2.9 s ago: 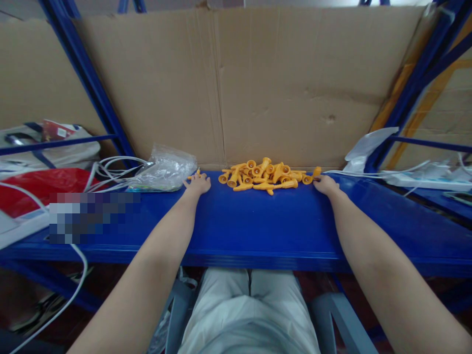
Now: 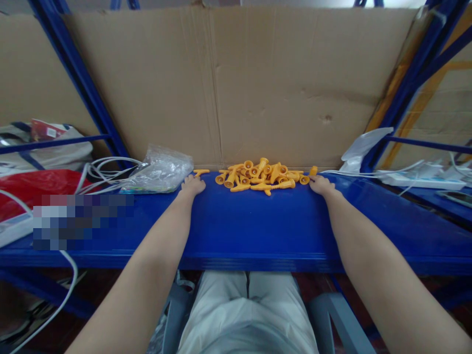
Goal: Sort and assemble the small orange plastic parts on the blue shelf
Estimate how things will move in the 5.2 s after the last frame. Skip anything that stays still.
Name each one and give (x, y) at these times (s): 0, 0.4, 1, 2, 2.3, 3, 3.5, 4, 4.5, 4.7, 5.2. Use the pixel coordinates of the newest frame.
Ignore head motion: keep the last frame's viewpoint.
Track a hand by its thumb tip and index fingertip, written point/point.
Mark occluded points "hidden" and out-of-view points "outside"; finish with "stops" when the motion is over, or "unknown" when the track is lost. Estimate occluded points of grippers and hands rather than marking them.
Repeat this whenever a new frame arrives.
orange plastic corkscrew sheath: (313, 172) (309, 169) (303, 169) stops
orange T-handle corkscrew: hidden hidden hidden hidden (290, 168) (285, 161) (272, 145) (248, 166) hidden hidden hidden
orange plastic corkscrew sheath: (303, 180) (303, 180) (303, 180) (303, 177) (303, 171) (298, 160) (291, 148) (258, 164) (259, 175) (258, 176) hidden
left hand: (202, 180)/(201, 177) (202, 180)/(200, 178) (202, 181)/(200, 177) (207, 174)/(210, 168) (209, 172)/(212, 165) (214, 171)/(218, 162) (223, 168)/(227, 151) (244, 172)/(249, 167) (247, 179)/(246, 179) stops

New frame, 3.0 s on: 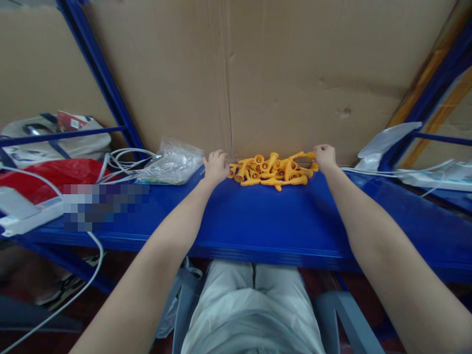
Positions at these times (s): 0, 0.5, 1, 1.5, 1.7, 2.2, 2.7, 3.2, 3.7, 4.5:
orange T-handle corkscrew: (296, 156) (284, 139) (259, 160) hidden hidden hidden hidden (252, 177) (255, 177) (244, 181)
orange plastic corkscrew sheath: (310, 155) (304, 143) (270, 159) (270, 170) (268, 171) hidden hidden hidden hidden hidden
left hand: (224, 165)/(228, 155) (234, 161)/(238, 145) (255, 166)/(260, 161) (257, 173)/(256, 173) (258, 175)/(256, 175) (257, 174)/(254, 174) (257, 172)/(255, 176) (258, 175)/(252, 182) (254, 180)/(249, 183) (258, 176)/(250, 183)
right hand: (315, 149)/(310, 148) (305, 140)/(304, 137) (264, 157)/(265, 155) (263, 172)/(258, 168) (263, 174)/(258, 171) (263, 171)/(261, 169) (266, 165)/(260, 168) (265, 168)/(261, 172) (263, 180)/(259, 176) (263, 172)/(260, 176)

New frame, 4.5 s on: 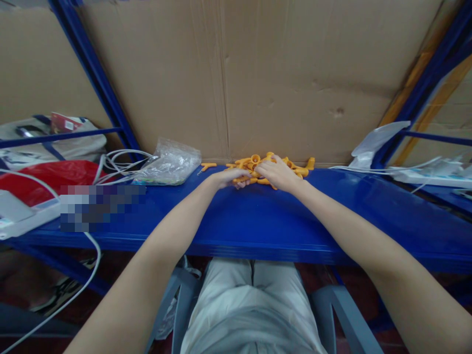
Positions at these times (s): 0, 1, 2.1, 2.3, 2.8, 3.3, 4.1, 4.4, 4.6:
orange T-handle corkscrew: (240, 180) (226, 168) (229, 167) (229, 167) (229, 168) (221, 161) (211, 166) stops
left hand: (254, 175)/(246, 183) (230, 160)/(231, 164) (231, 161)/(231, 165) (232, 161)/(231, 165) (230, 163)/(231, 165) (218, 166)/(222, 165) (214, 174)/(215, 170) (209, 177)/(214, 173) (210, 175)/(212, 169)
right hand: (259, 171)/(256, 175) (320, 160)/(315, 157) (314, 172)/(316, 167) (313, 170)/(314, 166) (314, 170)/(312, 165) (317, 172)/(311, 169) stops

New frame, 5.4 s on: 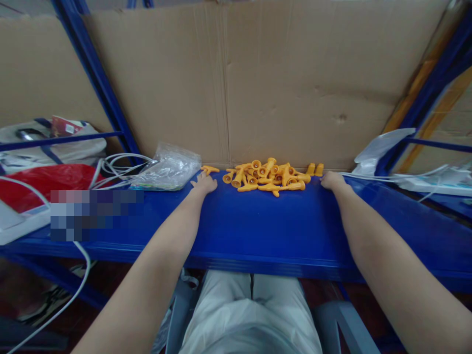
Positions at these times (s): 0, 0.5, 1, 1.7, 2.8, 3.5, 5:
orange plastic corkscrew sheath: (305, 178) (305, 178) (305, 178) (274, 168) (268, 175) stops
left hand: (214, 179)/(211, 175) (213, 179)/(207, 175) (219, 170)/(217, 167) (258, 174)/(265, 162) (260, 176)/(257, 174) (262, 178)/(261, 178) (264, 177)/(262, 176)
right hand: (320, 180)/(321, 179) (316, 176)/(312, 178) (304, 181)/(298, 177) (269, 172)/(268, 169) (263, 177)/(267, 173) (265, 178)/(266, 176) (267, 176)/(270, 176)

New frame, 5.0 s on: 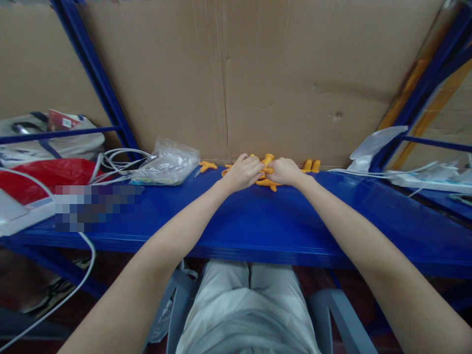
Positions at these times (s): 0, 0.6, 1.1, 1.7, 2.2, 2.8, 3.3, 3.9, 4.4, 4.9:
orange T-handle corkscrew: (262, 170) (253, 176) (252, 171) (245, 177) (239, 176) (217, 158) (218, 151) (218, 154) (218, 166) (217, 165)
orange plastic corkscrew sheath: (269, 170) (267, 173) (267, 168) hidden hidden (294, 157) (319, 174) stops
left hand: (262, 172)/(260, 171) (266, 175)/(257, 175) (265, 163)/(257, 177) (258, 158)/(259, 171) (250, 158)/(248, 168) (228, 153)/(228, 156) (228, 157)/(225, 151) (217, 159)/(217, 160) (220, 169)/(213, 166) (216, 166)/(211, 165)
right hand: (265, 172)/(268, 172) (264, 174)/(268, 173) (268, 169)/(269, 168) (266, 168)/(265, 167) (254, 174)/(259, 171) (290, 158)/(291, 155) (314, 170)/(316, 170) (312, 177)/(315, 176) stops

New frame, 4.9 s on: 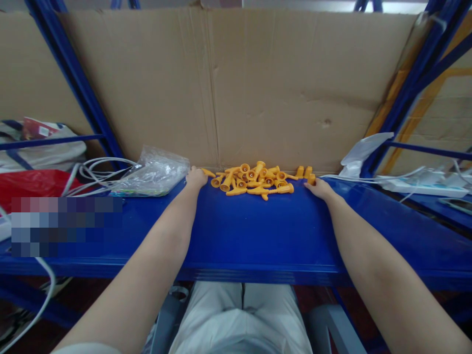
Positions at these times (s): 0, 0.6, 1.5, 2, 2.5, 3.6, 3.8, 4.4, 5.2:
orange corkscrew with sheath on: hidden hidden (282, 175) (282, 175) (282, 175) (280, 176) (278, 168) (268, 159) (254, 169)
left hand: (207, 175)/(202, 173) (211, 171)/(213, 171) (218, 178)/(222, 180) (219, 178)/(223, 181) (219, 178)/(223, 180) (223, 177)/(227, 179) (225, 176)/(229, 178) (255, 179)/(260, 164) (245, 176)/(243, 176)
right hand: (305, 184)/(307, 183) (307, 183)/(309, 186) (309, 181)/(311, 179) (309, 179)/(313, 178) (307, 176)/(305, 176) (286, 180)/(280, 175) (284, 174)/(282, 168) (256, 163)/(262, 163) (256, 161)/(266, 174)

